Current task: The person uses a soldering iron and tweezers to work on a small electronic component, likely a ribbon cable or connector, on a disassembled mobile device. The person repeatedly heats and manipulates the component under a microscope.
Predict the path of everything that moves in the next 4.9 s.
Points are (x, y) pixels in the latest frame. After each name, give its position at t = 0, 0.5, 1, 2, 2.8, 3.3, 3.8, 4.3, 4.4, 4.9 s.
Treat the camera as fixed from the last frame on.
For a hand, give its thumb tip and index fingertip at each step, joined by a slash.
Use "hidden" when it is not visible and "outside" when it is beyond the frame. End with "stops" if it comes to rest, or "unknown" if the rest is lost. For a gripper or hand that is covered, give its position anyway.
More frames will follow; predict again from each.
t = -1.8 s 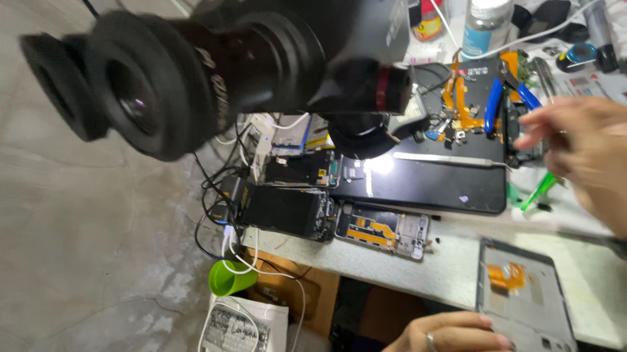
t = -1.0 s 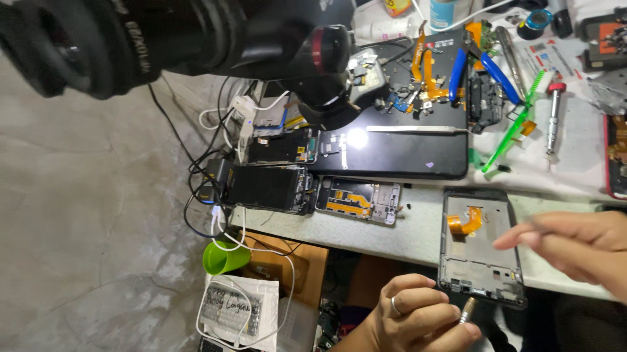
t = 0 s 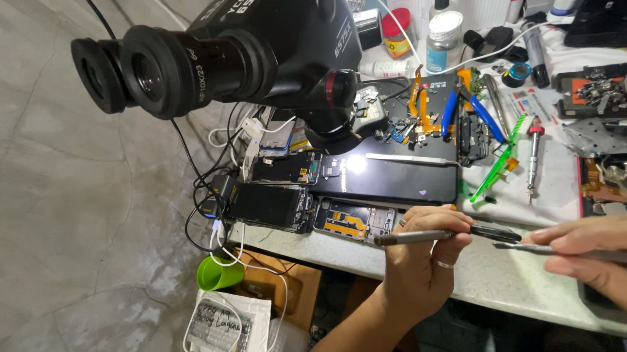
phone screen frame with orange ribbon cable: (487, 232) (490, 230) (494, 231) (492, 220) (489, 213) (487, 216) (486, 218) (486, 213) stops
thick metal precision tool with dark end cap: (416, 237) (429, 218) (438, 225) (439, 222) (418, 252) (403, 232) (412, 238) (419, 246) stops
slim silver scraper tool: (568, 252) (581, 258) (583, 260) (583, 234) (581, 204) (587, 194) (585, 197) stops
left hand: (470, 233)/(463, 228) (471, 223)/(464, 220) (479, 229)/(472, 224) (484, 222)/(472, 221) (479, 226)/(471, 214) (455, 223)/(449, 212) (461, 223)/(452, 214) (471, 228)/(457, 218) stops
right hand: (559, 265)/(556, 247) (547, 263)/(547, 248) (542, 258)/(549, 241) (518, 231)/(521, 220) (507, 207)/(524, 209) (510, 194)/(529, 199) (504, 196)/(525, 204) stops

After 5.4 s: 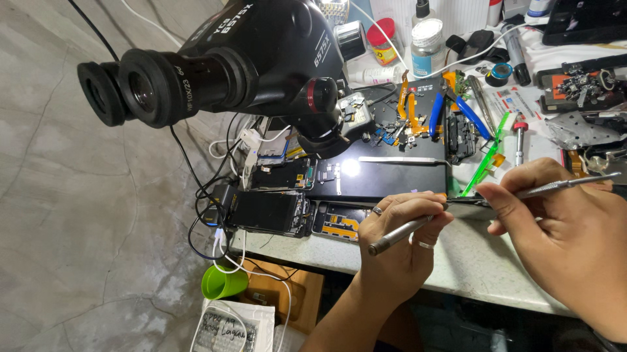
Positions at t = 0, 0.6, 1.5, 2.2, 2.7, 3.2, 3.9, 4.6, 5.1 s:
phone screen frame with orange ribbon cable: (466, 204) (473, 205) (485, 206) (477, 205) (473, 207) (455, 208) (462, 218) stops
thick metal precision tool with dark end cap: (402, 233) (429, 182) (452, 201) (448, 153) (432, 166) (368, 238) (397, 270) (406, 289) (438, 307)
slim silver scraper tool: (554, 186) (552, 188) (546, 189) (543, 191) (537, 192) (543, 200) (531, 210) stops
left hand: (450, 215)/(436, 207) (452, 198)/(444, 191) (475, 209)/(470, 198) (478, 188)/(462, 176) (467, 186)/(456, 179) (422, 223)/(413, 215) (449, 243)/(434, 234) (457, 254)/(440, 242) (466, 253)/(459, 250)
right hand: (485, 192)/(500, 191) (486, 193)/(501, 193) (492, 191)/(502, 187) (489, 195)/(502, 194) (483, 195)/(498, 194) (484, 198)/(507, 206) (483, 211)/(501, 212) (483, 212)/(500, 215) (486, 211)/(502, 217)

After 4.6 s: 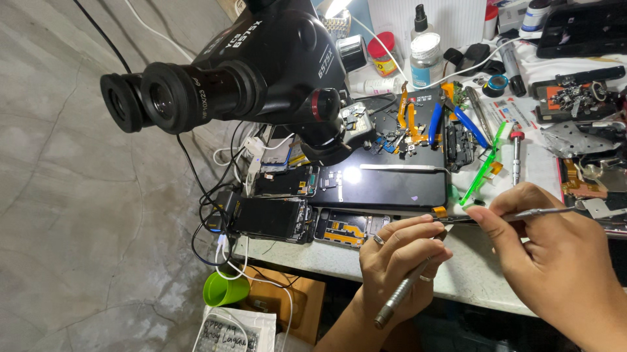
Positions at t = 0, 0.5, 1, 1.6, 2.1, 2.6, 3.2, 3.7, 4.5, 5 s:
phone screen frame with orange ribbon cable: (458, 219) (457, 220) (469, 219) (476, 224) (483, 222) (465, 213) (462, 214) (460, 214) (466, 214) (470, 215)
thick metal precision tool with dark end cap: (405, 286) (435, 304) (418, 250) (437, 196) (445, 181) (405, 198) (403, 253) (450, 311) (415, 264) (430, 262)
slim silver scraper tool: (524, 213) (525, 215) (534, 211) (540, 212) (556, 213) (541, 202) (540, 201) stops
left hand: (454, 253)/(437, 242) (462, 253)/(455, 249) (466, 235)/(454, 228) (473, 216)/(459, 209) (478, 209)/(464, 200) (450, 203)/(445, 200) (454, 234)/(439, 227) (457, 255)/(457, 258) (456, 239)/(447, 230) (450, 236)/(453, 236)
right hand: (479, 214)/(495, 217) (481, 213)/(497, 219) (484, 213)/(501, 218) (488, 215)/(502, 219) (502, 212)/(512, 213) (482, 205)/(500, 213) (480, 201)/(503, 207) (478, 206)/(494, 209) (477, 203)/(498, 208) (481, 205)/(502, 204)

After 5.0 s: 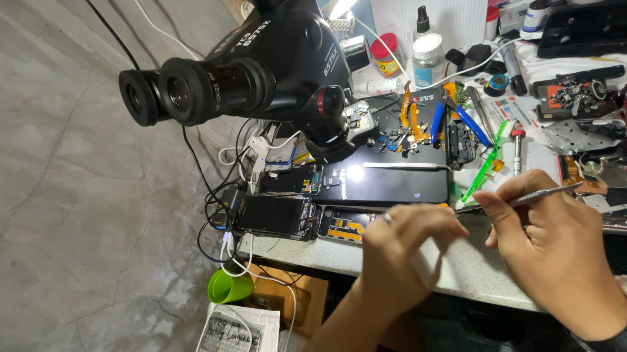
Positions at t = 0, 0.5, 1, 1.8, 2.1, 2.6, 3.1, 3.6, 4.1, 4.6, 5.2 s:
phone screen frame with orange ribbon cable: (468, 210) (469, 210) (477, 210) (468, 207) (473, 208) (475, 208) (466, 210) (476, 207) (478, 206) (470, 209) (452, 203)
thick metal precision tool with dark end cap: (429, 256) (428, 226) (434, 190) (435, 229) (434, 174) (434, 168) (436, 284) (436, 183) (438, 186) (440, 183) (395, 273)
slim silver scraper tool: (533, 197) (530, 193) (533, 191) (530, 189) (528, 187) (532, 186) (531, 187) (533, 183) (541, 179) (534, 194) (530, 185)
left hand: (449, 231)/(451, 230) (462, 223)/(448, 223) (463, 210)/(452, 201) (447, 228)/(451, 219) (462, 201)/(448, 187) (461, 202)/(448, 184) (458, 237)/(456, 230) (464, 204)/(450, 195) (466, 204)/(452, 193) (466, 205)/(452, 193) (445, 233)/(431, 229)
right hand: (480, 201)/(500, 201) (480, 199)/(501, 199) (483, 197)/(500, 198) (479, 193)/(497, 195) (480, 194)/(496, 195) (483, 196)/(499, 195) (481, 196)/(497, 195) (483, 194)/(497, 191) (485, 189)/(499, 193) (473, 197)/(485, 199) (468, 191)/(487, 189)

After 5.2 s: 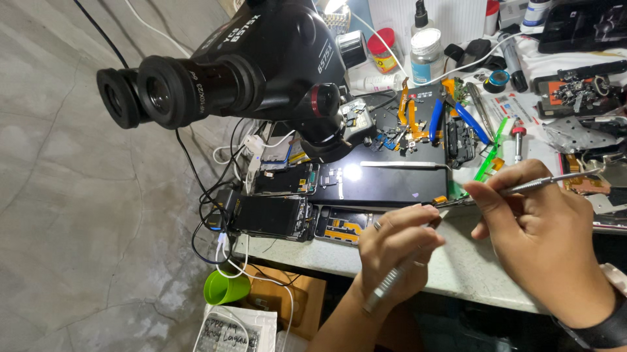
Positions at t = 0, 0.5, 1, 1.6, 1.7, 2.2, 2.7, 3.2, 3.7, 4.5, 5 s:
thick metal precision tool with dark end cap: (395, 277) (421, 290) (427, 204) (432, 151) (433, 146) (441, 138) (418, 169) (402, 219) (400, 186) (398, 187) (409, 176)
slim silver scraper tool: (536, 184) (532, 187) (526, 190) (529, 190) (531, 190) (538, 190) (547, 172) (535, 186) (507, 204) (532, 170) (509, 174)
left hand: (447, 235)/(433, 231) (445, 230)/(449, 231) (453, 211)/(448, 200) (460, 189)/(446, 175) (461, 185)/(448, 172) (462, 180)/(449, 171) (454, 196)/(439, 182) (447, 212)/(440, 207) (441, 196)/(428, 191) (443, 198)/(430, 192) (452, 195)/(435, 188)
right hand: (471, 190)/(490, 188) (469, 192)/(491, 190) (470, 195)/(487, 193) (473, 194)/(488, 193) (474, 193)/(487, 192) (479, 191)/(489, 193) (493, 173)/(502, 181) (478, 188)/(490, 188) (470, 217)/(467, 207) (497, 192)/(499, 166) (473, 201)/(482, 175)

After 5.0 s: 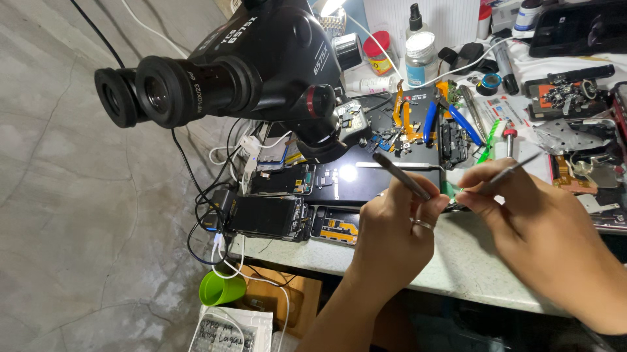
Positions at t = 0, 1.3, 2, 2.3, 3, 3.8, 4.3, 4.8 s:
thick metal precision tool with dark end cap: (405, 177) (439, 285) (427, 181) (424, 160) (408, 191) (412, 236) (403, 169) (391, 224)
slim silver scraper tool: (502, 176) (492, 181) (501, 182) (536, 175) (499, 193) (495, 188) (493, 189) (499, 186)
left hand: (446, 196)/(429, 189) (445, 243)/(445, 231) (450, 206)/(439, 196) (446, 193)/(438, 181) (438, 200)/(427, 195) (435, 225)/(439, 220) (441, 194)/(427, 184) (432, 211)/(422, 205)
right hand: (467, 202)/(476, 177) (465, 201)/(472, 184) (473, 207)/(475, 186) (484, 197)/(483, 189) (462, 204)/(468, 195) (458, 199)/(466, 189) (458, 203)/(464, 190) (460, 198)/(472, 185)

